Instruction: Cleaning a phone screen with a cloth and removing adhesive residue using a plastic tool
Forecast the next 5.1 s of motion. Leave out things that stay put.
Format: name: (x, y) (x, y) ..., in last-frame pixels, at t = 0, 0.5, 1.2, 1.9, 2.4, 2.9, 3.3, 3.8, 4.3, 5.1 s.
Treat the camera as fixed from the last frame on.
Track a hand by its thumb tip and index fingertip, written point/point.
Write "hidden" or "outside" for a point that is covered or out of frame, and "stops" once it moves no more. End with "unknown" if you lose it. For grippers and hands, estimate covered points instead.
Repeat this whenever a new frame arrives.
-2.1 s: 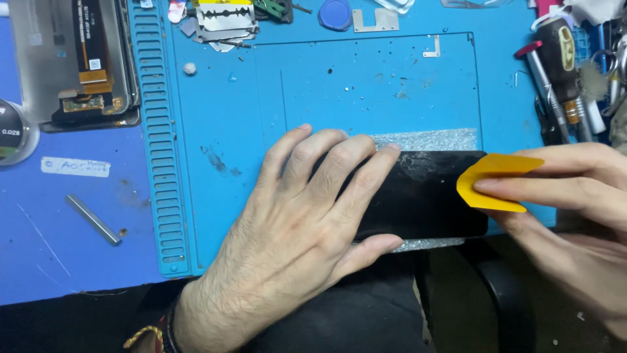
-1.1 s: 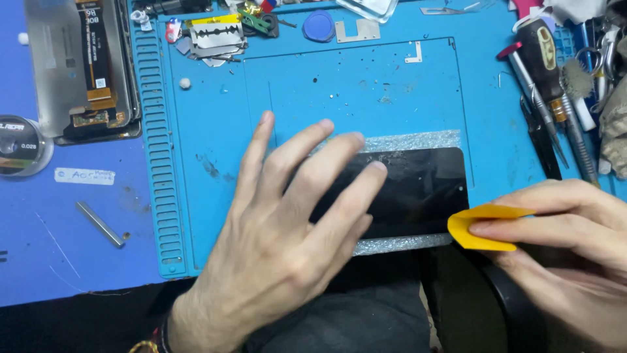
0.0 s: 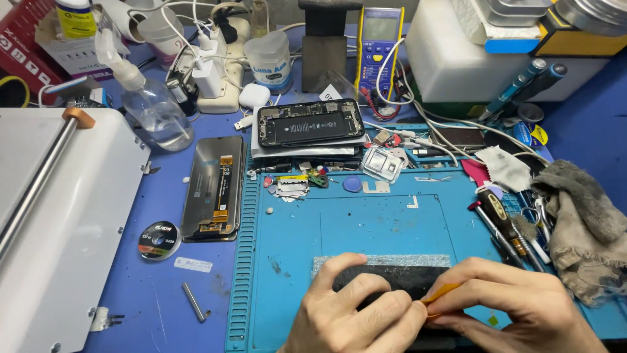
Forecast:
folded yellow plastic card: (441, 292) (447, 269) (423, 277) (440, 288) (427, 282) (420, 283) (432, 285) (418, 282) (415, 281) (489, 294)
black phone screen: (397, 291) (389, 280) (375, 288) (378, 294) (377, 291) (378, 293) stops
left hand: (407, 297)/(415, 312) (405, 312)/(381, 256) (403, 325)/(370, 256) (405, 329)/(374, 262) (403, 327)/(371, 262) (406, 335)/(369, 261) (404, 338)/(369, 263) (403, 345)/(367, 264) stops
right hand: (439, 318)/(433, 313) (444, 283)/(440, 270) (426, 287)/(420, 277) (435, 297)/(433, 290) (428, 300)/(422, 281) (420, 295)/(416, 282) (438, 303)/(430, 286) (417, 299)/(417, 284) (416, 296)/(417, 284) (486, 314)/(478, 287)

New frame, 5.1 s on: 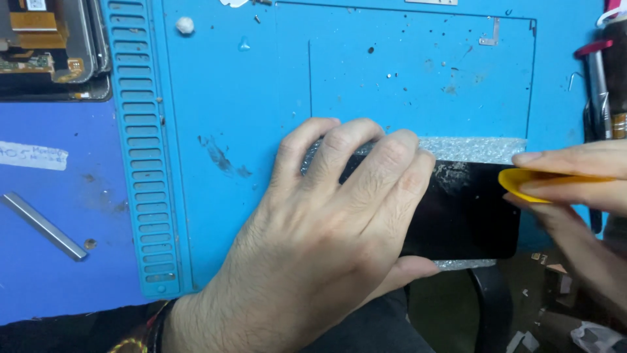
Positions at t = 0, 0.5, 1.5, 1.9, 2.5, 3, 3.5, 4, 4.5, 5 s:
folded yellow plastic card: (529, 183) (497, 232) (504, 190) (532, 198) (521, 199) (547, 189) (516, 169) (488, 179) stops
black phone screen: (417, 209) (435, 274) (465, 222) (462, 219) (470, 217) (457, 217) (430, 194) (419, 201) stops
left hand: (430, 276)/(412, 161) (434, 257)/(434, 219) (477, 221)/(460, 162) (455, 202)/(464, 160) (490, 221)/(465, 158) (476, 281)/(465, 152) (436, 266)/(438, 135) (433, 270)/(418, 148) (430, 265)/(414, 151) (435, 264)/(415, 153)
right hand: (516, 208)/(514, 173) (508, 264)/(488, 243) (505, 219)/(498, 204) (539, 219)/(518, 201) (529, 220)/(509, 207) (578, 219)/(543, 191) (528, 183)/(507, 161) (497, 193)/(482, 172) (489, 196)/(480, 174) (486, 200)/(473, 174)

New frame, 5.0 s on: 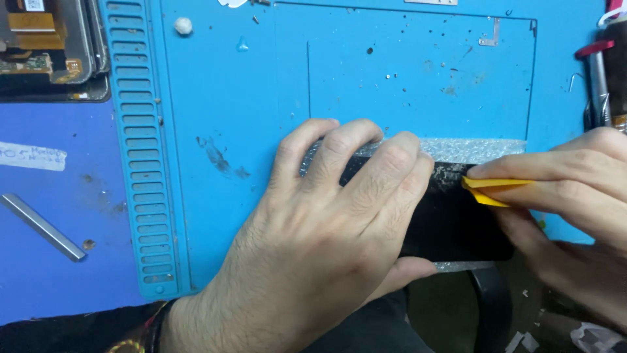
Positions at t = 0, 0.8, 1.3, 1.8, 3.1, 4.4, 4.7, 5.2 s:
folded yellow plastic card: (488, 188) (468, 184) (483, 185) (499, 193) (467, 186) (488, 188) (478, 186) (485, 189)

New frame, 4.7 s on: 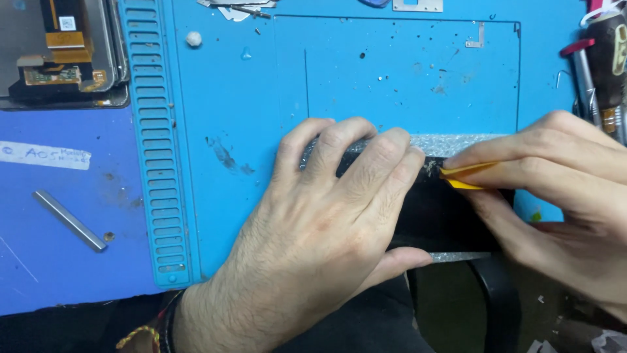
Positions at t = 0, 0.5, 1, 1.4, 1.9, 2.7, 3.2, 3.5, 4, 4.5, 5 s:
folded yellow plastic card: (462, 176) (469, 178) (483, 180) (493, 185) (482, 182) (509, 186) (490, 191) (480, 187) stops
right hand: (468, 188)/(457, 173) (469, 191)/(454, 175) (493, 189)/(481, 169) (490, 202)/(478, 184) (480, 192)/(467, 177) (500, 200)/(485, 180) (490, 200)/(479, 188) (484, 201)/(473, 185) (480, 197)/(468, 178) stops

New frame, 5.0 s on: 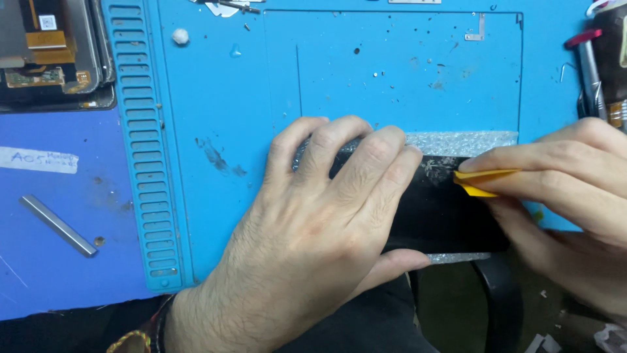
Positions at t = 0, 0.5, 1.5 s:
folded yellow plastic card: (479, 180) (459, 171) (437, 173)
left hand: (422, 268)/(405, 152) (427, 264)/(401, 149) (424, 266)/(401, 127)
right hand: (477, 190)/(466, 176) (463, 183)/(450, 169) (444, 179)/(434, 170)

